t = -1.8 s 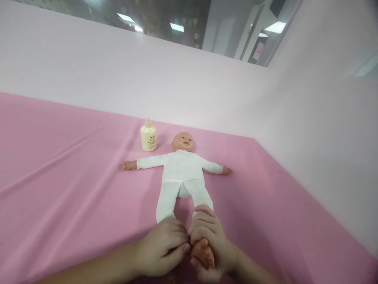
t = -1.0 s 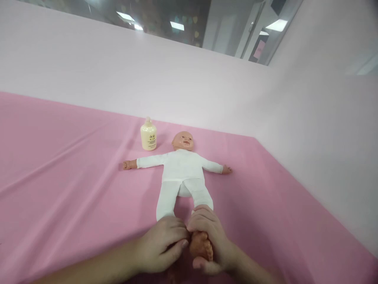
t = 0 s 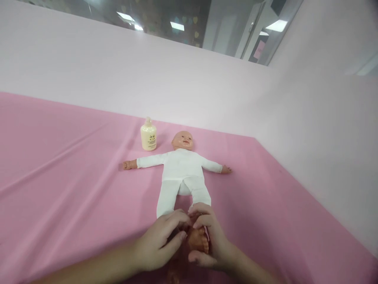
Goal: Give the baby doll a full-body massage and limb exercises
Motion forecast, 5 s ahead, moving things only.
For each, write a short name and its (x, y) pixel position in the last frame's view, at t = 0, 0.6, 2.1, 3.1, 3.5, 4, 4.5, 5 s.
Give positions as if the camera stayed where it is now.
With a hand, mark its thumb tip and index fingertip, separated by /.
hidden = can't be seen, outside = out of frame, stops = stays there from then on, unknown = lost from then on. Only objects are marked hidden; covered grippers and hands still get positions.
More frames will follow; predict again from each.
left hand: (184, 231)/(189, 233) (187, 225)/(194, 227) (184, 225)/(190, 233) (183, 225)/(187, 236) (184, 227)/(188, 235) (184, 224)/(188, 237) stops
right hand: (191, 273)/(193, 229) (178, 253)/(182, 225) (176, 254)/(181, 223) (182, 265)/(181, 230) outside/(181, 233) outside/(184, 240) outside/(184, 240) (185, 283)/(183, 241)

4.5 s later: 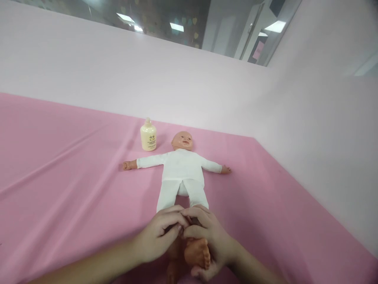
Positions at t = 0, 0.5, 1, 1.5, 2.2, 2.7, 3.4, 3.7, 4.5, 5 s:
left hand: (184, 224)/(188, 236) (183, 224)/(187, 238) (182, 226)/(188, 237) (181, 228)/(188, 240) (180, 228)/(187, 239) (179, 231)/(186, 243) (180, 234)/(184, 244) (180, 232)/(183, 243) (173, 211)/(180, 216) (173, 192)/(172, 173)
right hand: outside/(184, 239) (185, 281)/(183, 240) (191, 276)/(185, 241) (193, 258)/(187, 244) (187, 271)/(185, 245) (192, 255)/(188, 246) (190, 251)/(188, 249) (189, 250)/(190, 250) (179, 248)/(178, 233) (195, 205)/(191, 195)

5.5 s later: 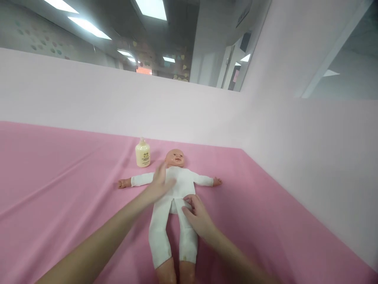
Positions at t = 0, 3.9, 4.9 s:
baby doll in white bodysuit: (177, 196) (174, 186) (179, 187)
right hand: (186, 207)/(184, 202) (186, 203)/(181, 198) (191, 202)/(196, 181)

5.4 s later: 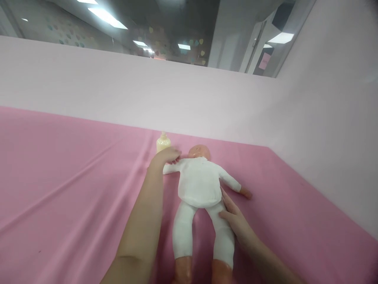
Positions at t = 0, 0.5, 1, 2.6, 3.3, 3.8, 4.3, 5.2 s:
left hand: (181, 156)/(180, 159) (158, 136)/(162, 133) (158, 136)/(163, 131) (161, 135)/(165, 132) (161, 135)/(166, 133) (166, 128)/(174, 129) unknown
right hand: (220, 214)/(218, 186) (221, 215)/(217, 187) (222, 215)/(220, 187) (216, 218)/(217, 188) (218, 210)/(222, 186) (221, 207)/(223, 187) (249, 193)/(227, 183) (258, 192)/(232, 180)

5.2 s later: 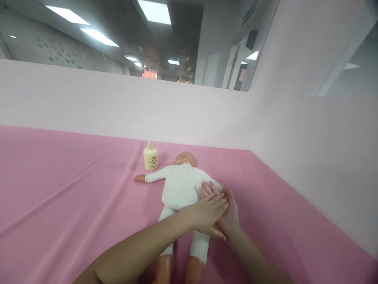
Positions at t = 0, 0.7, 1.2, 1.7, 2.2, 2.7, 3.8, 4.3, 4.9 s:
left hand: (228, 235)/(232, 204) (188, 188)/(190, 175) (188, 186)/(190, 173) (183, 180)/(179, 169) (184, 181)/(185, 171) (183, 177)/(187, 172) (183, 182)/(185, 171) (182, 181)/(189, 183) (183, 183)/(185, 186)
right hand: (228, 189)/(209, 181) (181, 206)/(184, 186) (182, 178)/(182, 168) (186, 179)/(189, 170) (185, 185)/(183, 173) (181, 190)/(178, 196) (183, 184)/(187, 192) (184, 182)/(185, 190) (184, 190)/(188, 191)

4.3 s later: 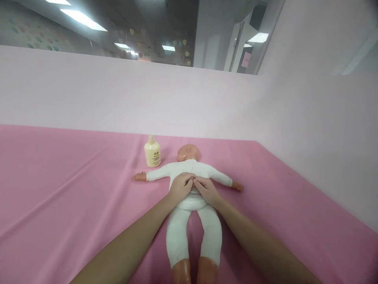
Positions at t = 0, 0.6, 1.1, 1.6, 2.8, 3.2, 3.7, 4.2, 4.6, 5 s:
left hand: (191, 179)/(198, 180) (192, 181)/(194, 183) (192, 179)/(192, 184) (191, 179)/(192, 181) (193, 182)/(193, 187) (194, 186)/(192, 191) (192, 180)/(193, 181) (190, 178)/(193, 171) (191, 178)/(192, 166) (192, 182)/(193, 185)
right hand: (194, 180)/(195, 189) (194, 189)/(199, 190) (194, 185)/(197, 188) (196, 182)/(194, 183) (197, 184)/(196, 188) (198, 186)/(199, 192) (196, 182)/(193, 177) (197, 180)/(194, 169) (197, 180)/(193, 168) (196, 184)/(197, 187)

